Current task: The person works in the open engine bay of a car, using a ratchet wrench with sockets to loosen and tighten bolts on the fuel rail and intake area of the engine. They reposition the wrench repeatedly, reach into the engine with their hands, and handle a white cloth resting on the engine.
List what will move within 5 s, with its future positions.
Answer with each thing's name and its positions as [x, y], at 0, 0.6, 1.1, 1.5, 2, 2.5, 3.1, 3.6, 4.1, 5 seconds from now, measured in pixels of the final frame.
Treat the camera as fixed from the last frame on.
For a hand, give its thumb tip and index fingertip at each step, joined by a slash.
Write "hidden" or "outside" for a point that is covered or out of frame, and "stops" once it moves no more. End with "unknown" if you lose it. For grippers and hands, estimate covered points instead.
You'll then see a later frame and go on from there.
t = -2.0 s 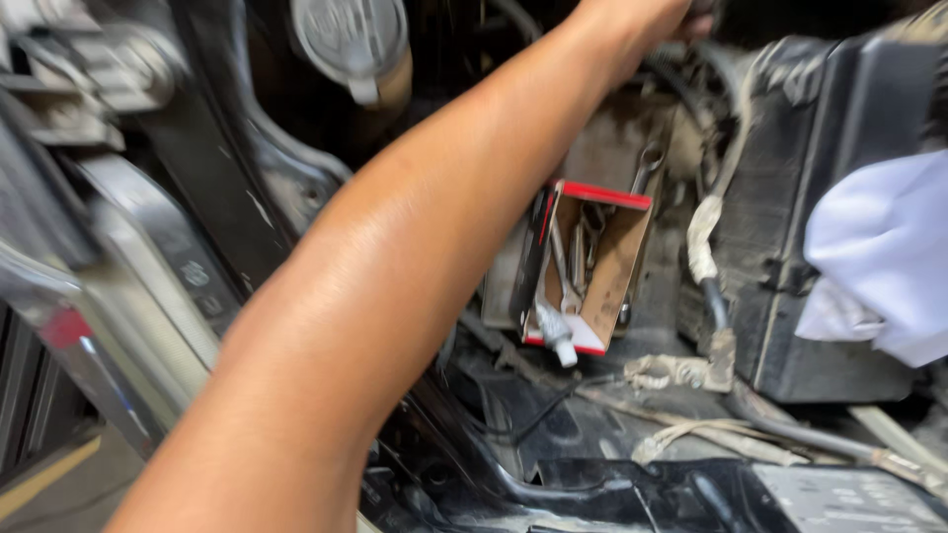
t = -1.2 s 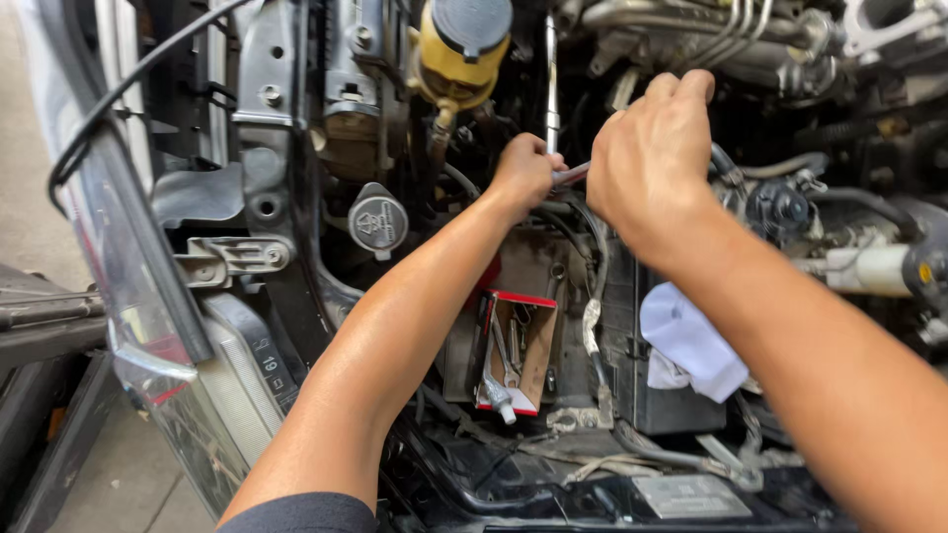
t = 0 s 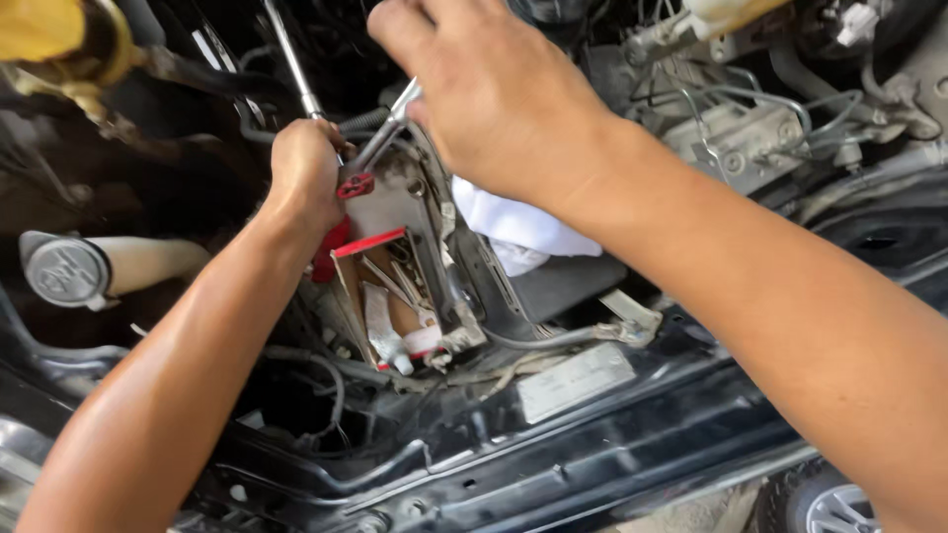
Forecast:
chrome ratchet wrench: [382, 136] [370, 93] [355, 77] [278, 89] [372, 58] [402, 64] [370, 78] [423, 203] [396, 74] [521, 332]
long chrome socket extension bar: [298, 77] [281, 20] [287, 18] [304, 10] outside outside [314, 24] [284, 162] [322, 91] [423, 262]
left hand: [329, 127]/[338, 131] [301, 70]/[327, 92] [301, 52]/[328, 75] [311, 29]/[343, 56] [336, 15]/[380, 49] [340, 11]/[379, 39] [339, 40]/[390, 63] [267, 129]/[301, 164] [385, 242]/[357, 149] [303, 235]/[282, 248]
right hand: [389, 104]/[375, 28] [452, 111]/outside [473, 83]/outside [481, 99]/outside [331, 55]/outside outside/[424, 16] [340, 74]/[370, 15] [310, 384]/[349, 312] [372, 102]/[383, 111] [432, 292]/[445, 247]

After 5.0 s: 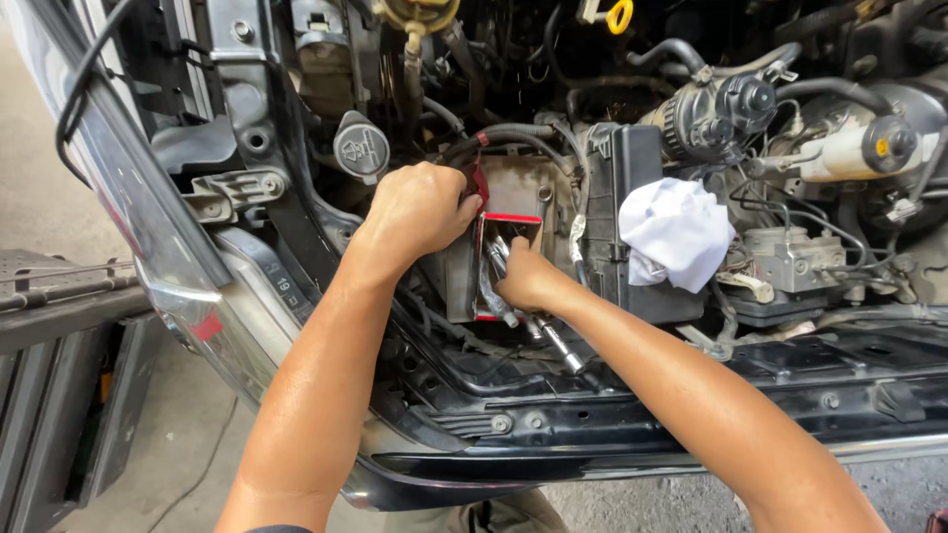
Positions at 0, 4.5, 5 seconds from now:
long chrome socket extension bar: [502, 261] [518, 304] [518, 304]
left hand: [474, 202]/[446, 204] [452, 271]/[427, 250] [475, 263]/[443, 255]

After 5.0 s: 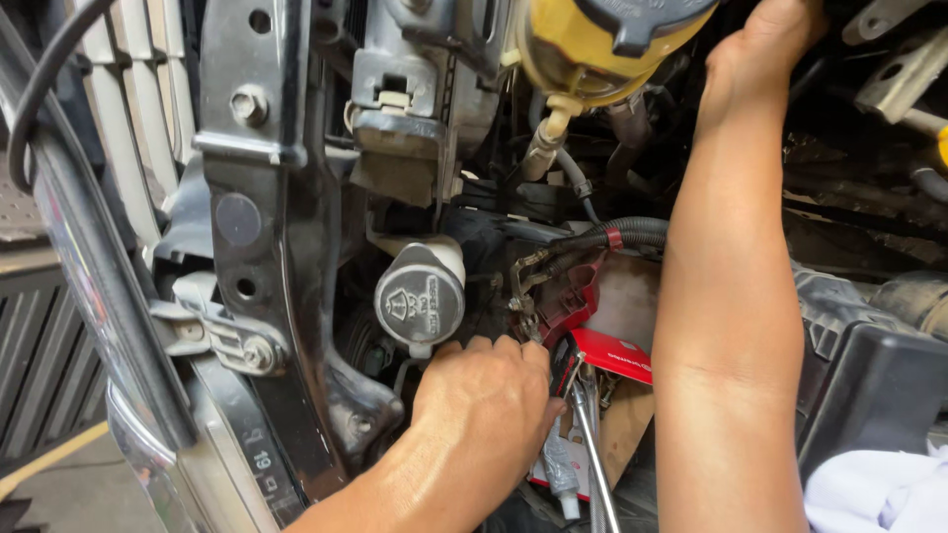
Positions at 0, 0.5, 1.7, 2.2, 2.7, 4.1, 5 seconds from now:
left hand: [557, 410]/[517, 382] [544, 407]/[516, 369] [521, 390]/[496, 350] [611, 362]/[609, 283] [768, 105]/[744, 73] outside [743, 74]/[743, 14]

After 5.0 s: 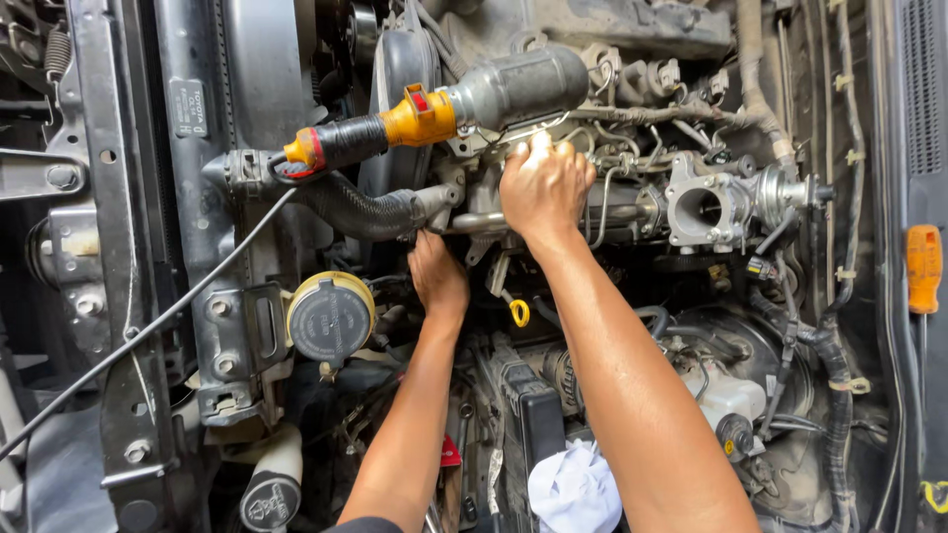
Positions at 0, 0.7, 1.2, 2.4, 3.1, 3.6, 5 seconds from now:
left hand: [446, 249]/[433, 220] [472, 235]/[458, 222] [474, 237]/[455, 235] [483, 231]/[484, 219] [473, 225]/[466, 221] [459, 231]/[447, 227] outside/[417, 514]
right hand: [521, 148]/[539, 137] [530, 147]/[537, 147] [532, 148]/[541, 147] [525, 154]/[535, 145] [523, 154]/[533, 142] [515, 160]/[530, 147] outside/[485, 531]

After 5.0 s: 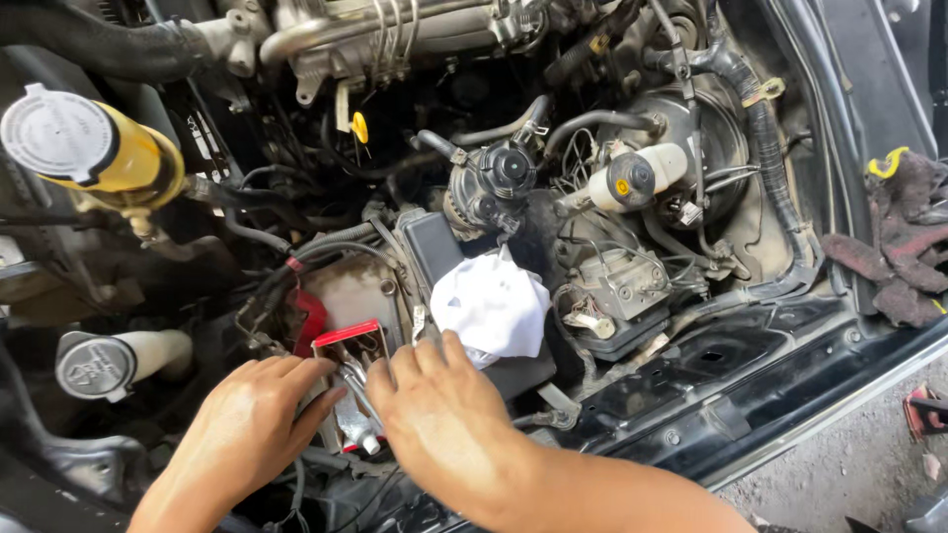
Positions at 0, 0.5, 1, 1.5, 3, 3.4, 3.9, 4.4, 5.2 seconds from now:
left hand: [337, 399]/[320, 375] [355, 451]/[350, 436] [358, 451]/[359, 440] [346, 435]/[347, 417] [367, 250]/[359, 260] [368, 259]/[359, 267] [374, 274]/[359, 271] [379, 277]/[362, 275] [392, 274]/[372, 275]
right hand: [399, 410]/[391, 368] [387, 452]/[386, 410] [382, 464]/[375, 415] [371, 456]/[361, 404] [345, 447]/[345, 402] [368, 430]/[352, 411] outside outside outside

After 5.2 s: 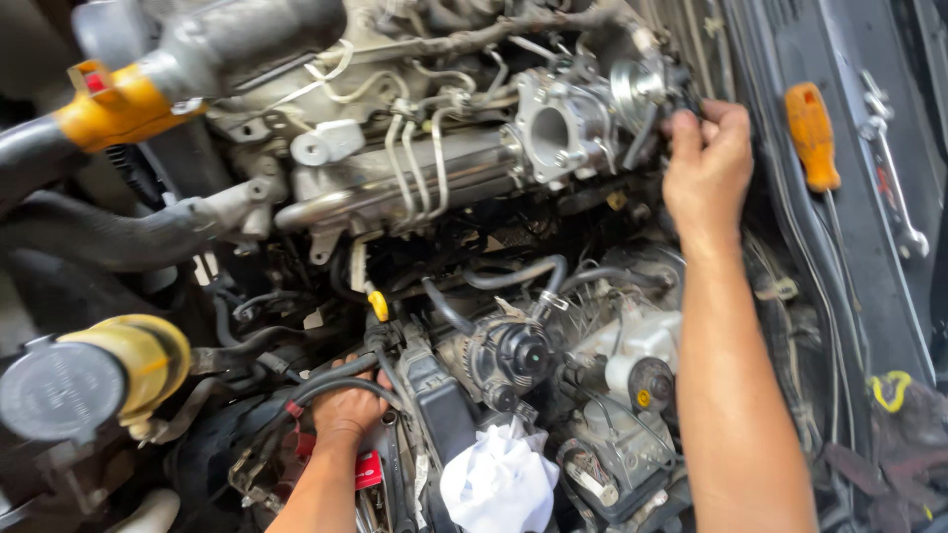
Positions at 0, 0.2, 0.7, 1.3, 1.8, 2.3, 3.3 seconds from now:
black wiring connector with cable: [687, 121] [701, 115] [708, 80] [602, 12] outside [570, 0] [588, 66]
left hand: [387, 373]/[366, 371] [395, 371]/[377, 371] [402, 370]/[387, 368] [408, 371]/[394, 366] [408, 368]/[392, 370] [404, 370]/[388, 370] [401, 372]/[385, 375]
right hand: [683, 113]/[693, 118] [694, 117]/[707, 134] [704, 79]/[732, 79] [589, 12]/[611, 1] outside outside [580, 69]/[614, 45]

